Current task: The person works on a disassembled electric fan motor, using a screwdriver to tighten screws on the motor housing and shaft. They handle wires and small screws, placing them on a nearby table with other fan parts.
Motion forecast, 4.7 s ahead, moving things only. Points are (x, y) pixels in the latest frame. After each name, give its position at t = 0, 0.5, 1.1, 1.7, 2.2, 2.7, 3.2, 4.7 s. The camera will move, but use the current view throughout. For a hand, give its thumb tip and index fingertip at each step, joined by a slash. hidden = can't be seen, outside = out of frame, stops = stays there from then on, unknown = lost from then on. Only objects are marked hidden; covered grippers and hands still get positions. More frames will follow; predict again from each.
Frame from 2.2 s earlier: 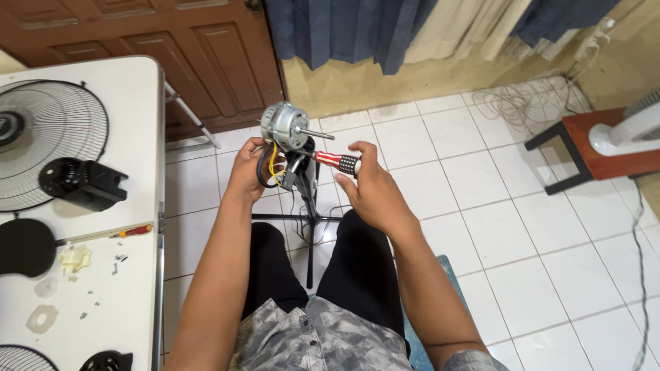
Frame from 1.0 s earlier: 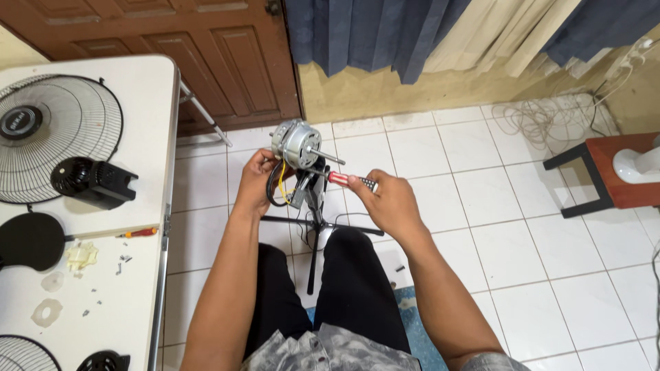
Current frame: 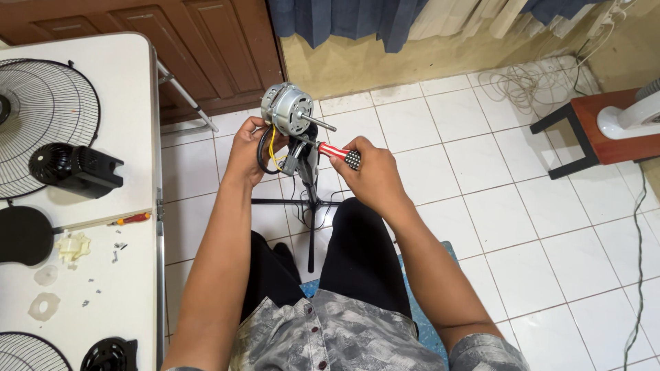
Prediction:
screwdriver with stars-and-stripes handle: (331, 151) (329, 149) (325, 150) (320, 151) (320, 146) (321, 149) (322, 153) (347, 155)
left hand: (277, 130)/(269, 123) (275, 127)/(269, 120) (276, 123)/(266, 117) (272, 122)/(265, 117) (264, 119)/(263, 115) (275, 117)/(275, 115) (285, 119)/(276, 118) (288, 120)/(268, 95)
right hand: (335, 161)/(349, 156) (335, 158)/(341, 149) (329, 160)/(332, 148) (319, 158)/(329, 148) (320, 153)/(328, 130) (325, 162)/(331, 151) (322, 161)/(330, 153) (348, 169)/(346, 152)

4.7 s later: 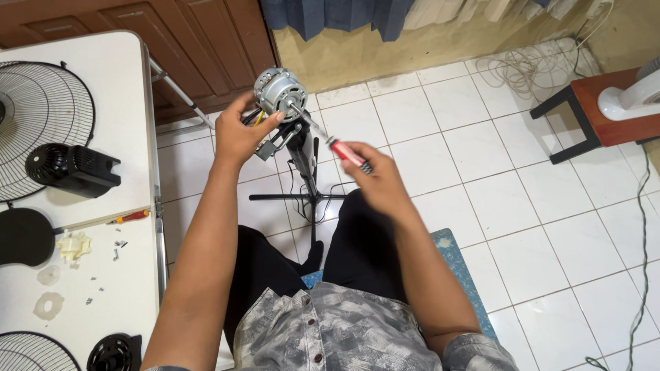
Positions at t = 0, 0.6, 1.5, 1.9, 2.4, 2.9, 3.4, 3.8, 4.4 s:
screwdriver with stars-and-stripes handle: (341, 150) (319, 108) (317, 129) (349, 120) (337, 129) (327, 117) (323, 120) (334, 124) (349, 122)
silver fan motor on black stand: (280, 95) (279, 102) (270, 106) (276, 109) (278, 119) (286, 117) (283, 114) (276, 109) (274, 109)
left hand: (282, 116)/(261, 92) (280, 125)/(257, 84) (290, 120)/(244, 106) (285, 124)/(262, 84) (284, 112)/(257, 104) (283, 112)/(268, 94) (276, 115)/(267, 92) (279, 128)/(256, 89) (285, 132)/(256, 89)
right hand: (343, 164)/(340, 148) (309, 123)/(308, 115) (307, 132)/(303, 130) (338, 121)/(330, 111) (307, 142)/(320, 120) (302, 131)/(312, 112) (301, 129)/(309, 123) (315, 125)/(317, 122) (330, 123)/(332, 114)

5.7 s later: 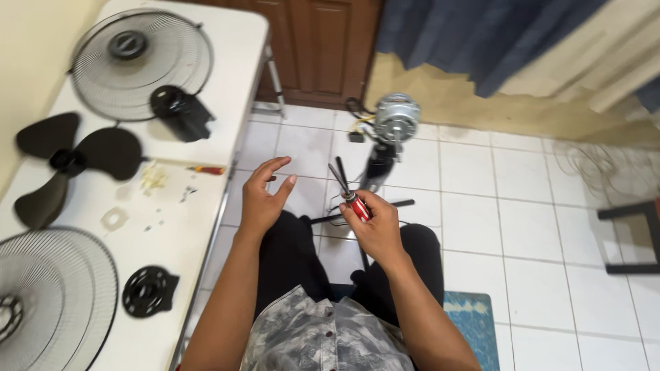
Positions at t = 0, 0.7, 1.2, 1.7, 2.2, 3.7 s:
screwdriver with stars-and-stripes handle: (356, 204) (271, 202) (253, 197) (250, 190) (251, 190) (378, 225)
left hand: (294, 177)/(288, 158) (206, 222)/(199, 213) (198, 223)/(191, 217) (209, 182)/(197, 181) (203, 183)/(201, 183) (330, 182)/(335, 183)
right hand: (341, 207)/(345, 196) (261, 208)/(263, 196) (242, 201)/(241, 194) (241, 195)/(240, 188) (243, 195)/(242, 188) (372, 232)/(368, 204)

